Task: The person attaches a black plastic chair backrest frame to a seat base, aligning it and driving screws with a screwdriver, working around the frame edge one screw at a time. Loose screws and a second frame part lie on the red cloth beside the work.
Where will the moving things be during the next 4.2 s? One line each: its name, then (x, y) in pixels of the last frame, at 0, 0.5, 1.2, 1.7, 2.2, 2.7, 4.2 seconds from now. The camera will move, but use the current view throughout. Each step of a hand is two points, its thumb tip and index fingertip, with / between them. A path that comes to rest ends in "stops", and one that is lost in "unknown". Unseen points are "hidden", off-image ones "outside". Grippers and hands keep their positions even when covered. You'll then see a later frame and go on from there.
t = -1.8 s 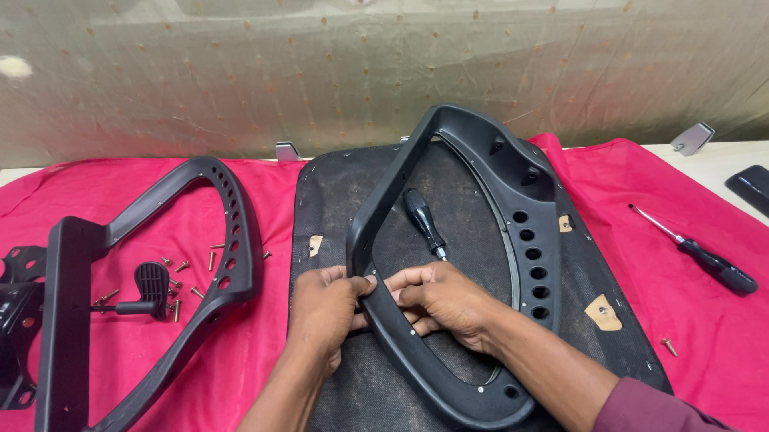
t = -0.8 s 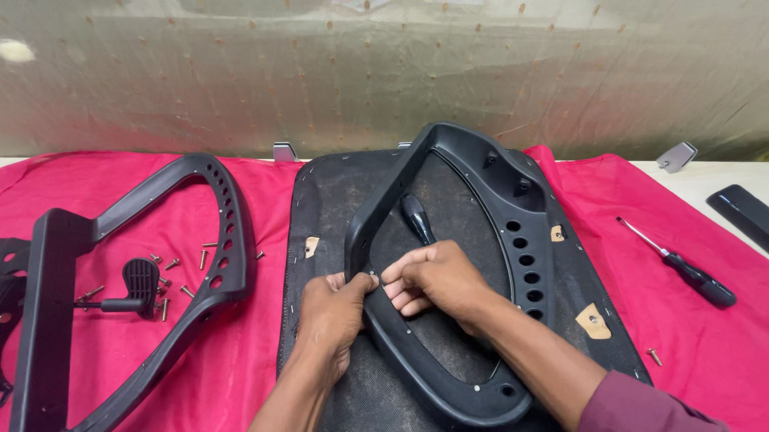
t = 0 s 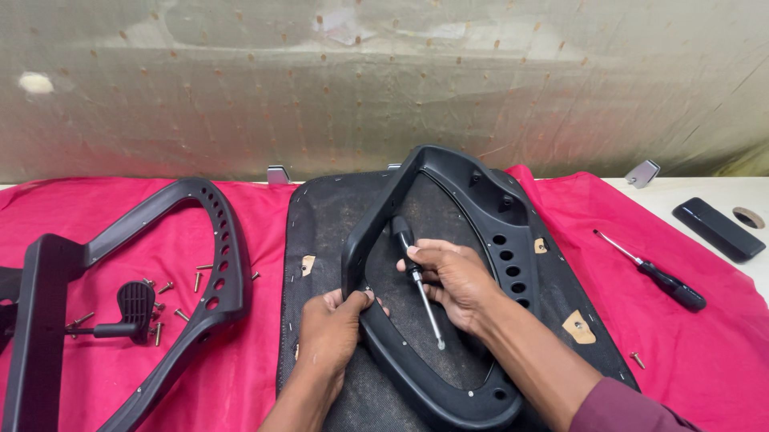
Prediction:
black plastic loop chair frame: (383, 334) (381, 336) (379, 337) (379, 337) (381, 338) (382, 344) (374, 346)
screwdriver with ribbed black handle: (412, 264) (411, 212) (390, 218) (391, 218) (409, 224) (401, 242) (343, 242)
right hand: (412, 249)/(406, 245) (412, 216)/(460, 131) (390, 224)/(425, 134) (381, 230)/(414, 145) (391, 219)/(422, 159) (388, 224)/(386, 166) (348, 223)/(330, 150)

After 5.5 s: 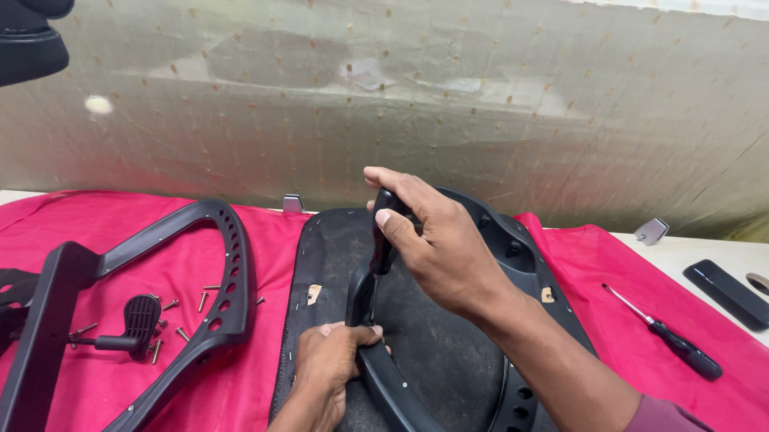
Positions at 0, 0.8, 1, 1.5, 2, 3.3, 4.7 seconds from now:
right hand: (379, 219)/(368, 171) (368, 242)/(374, 213) (374, 237)/(352, 219) (366, 238)/(370, 189) (377, 234)/(381, 201) (374, 223)/(368, 182) (377, 225)/(377, 188)

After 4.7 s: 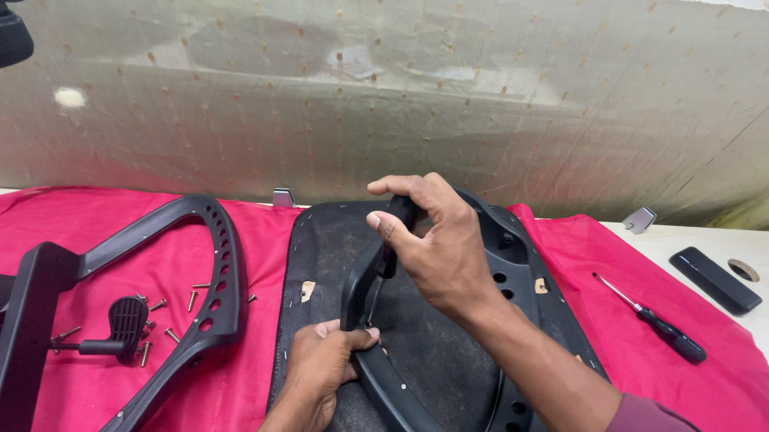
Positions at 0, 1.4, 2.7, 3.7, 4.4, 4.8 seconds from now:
black plastic loop chair frame: (380, 376) (377, 374) (382, 356) (345, 356) (346, 363) (348, 364)
screwdriver with ribbed black handle: (388, 262) (381, 251) (488, 254) (401, 308) stops
left hand: (373, 334)/(371, 334) (368, 330)/(367, 333) (368, 314)/(375, 334) (348, 336)/(341, 336) (343, 338)/(344, 342) (346, 337)/(350, 346)
right hand: (373, 221)/(374, 183) (378, 219)/(371, 184) (531, 253)/(523, 255) (410, 331)/(424, 336) (371, 337)/(376, 325) (368, 333)/(376, 318)

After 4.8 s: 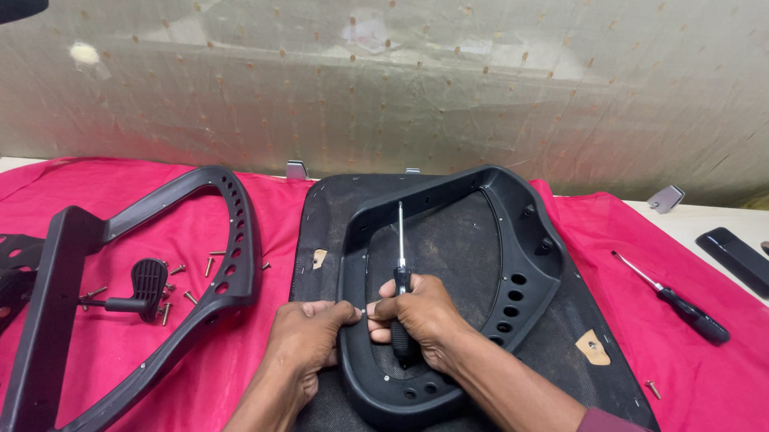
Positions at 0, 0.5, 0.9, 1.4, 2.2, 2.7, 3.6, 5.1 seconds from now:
black plastic loop chair frame: (354, 336) (356, 335) (355, 338) (354, 343) (333, 334) (332, 345) stops
screwdriver with ribbed black handle: (402, 282) (403, 284) (406, 283) (407, 282) (416, 274) stops
small silver screw: (363, 312) (360, 314) (356, 316) (363, 332) (363, 332) (363, 345) (341, 310) (344, 312)
left hand: (353, 310)/(357, 319) (354, 311)/(359, 319) (352, 311)/(356, 315) (359, 322)/(348, 317) (339, 311)/(339, 307) (336, 323)/(338, 318) stops
right hand: (374, 307)/(383, 292) (374, 306)/(382, 292) (375, 300)/(383, 286) (378, 295)/(376, 290) (411, 288)/(419, 271) (373, 338)/(374, 331) (348, 301)/(352, 302) (352, 311)/(351, 302)

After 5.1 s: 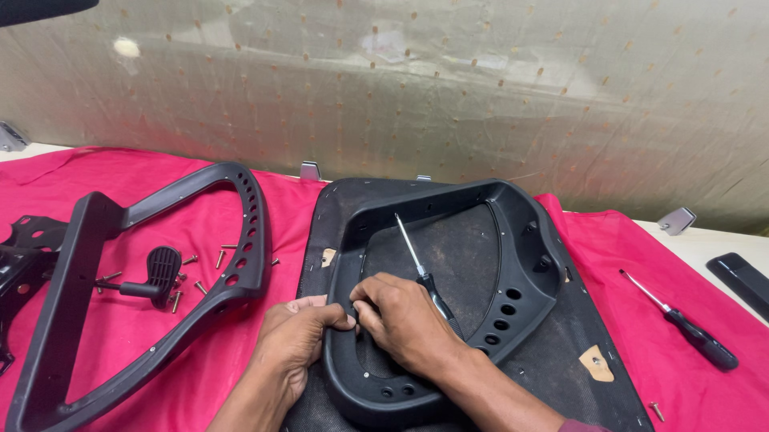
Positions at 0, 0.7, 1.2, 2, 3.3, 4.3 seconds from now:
screwdriver with ribbed black handle: (427, 283) (427, 283) (427, 283) (427, 283) (427, 287) (420, 230)
left hand: (347, 322)/(349, 314) (347, 322)/(350, 318) (346, 322)/(345, 315) (345, 322)/(329, 301) (344, 311)/(346, 302) (344, 303)/(344, 304)
right hand: (359, 308)/(359, 299) (362, 311)/(353, 305) (353, 303)/(355, 305) (357, 305)/(359, 304) (421, 321)/(447, 300) (431, 220)/(471, 192)

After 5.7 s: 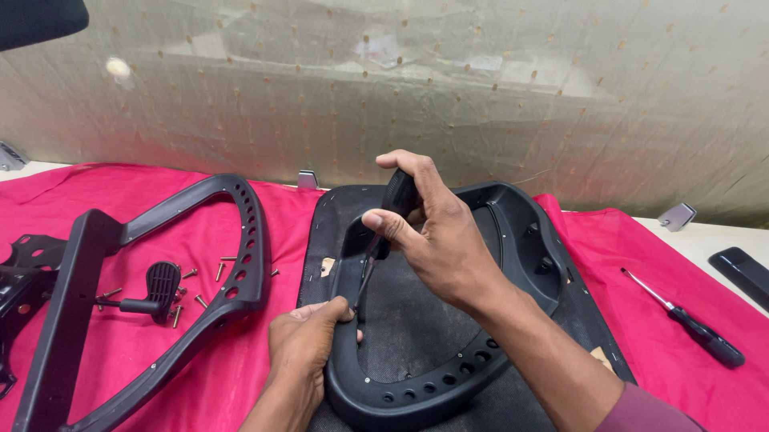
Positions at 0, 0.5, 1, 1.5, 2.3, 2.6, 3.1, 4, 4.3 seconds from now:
right hand: (370, 223)/(383, 163) (376, 224)/(376, 151) (384, 228)/(393, 156) (380, 231)/(390, 159) (368, 232)/(381, 162) (362, 217)/(374, 157) (384, 230)/(389, 153) (377, 211)/(385, 166) (398, 191)/(393, 154)

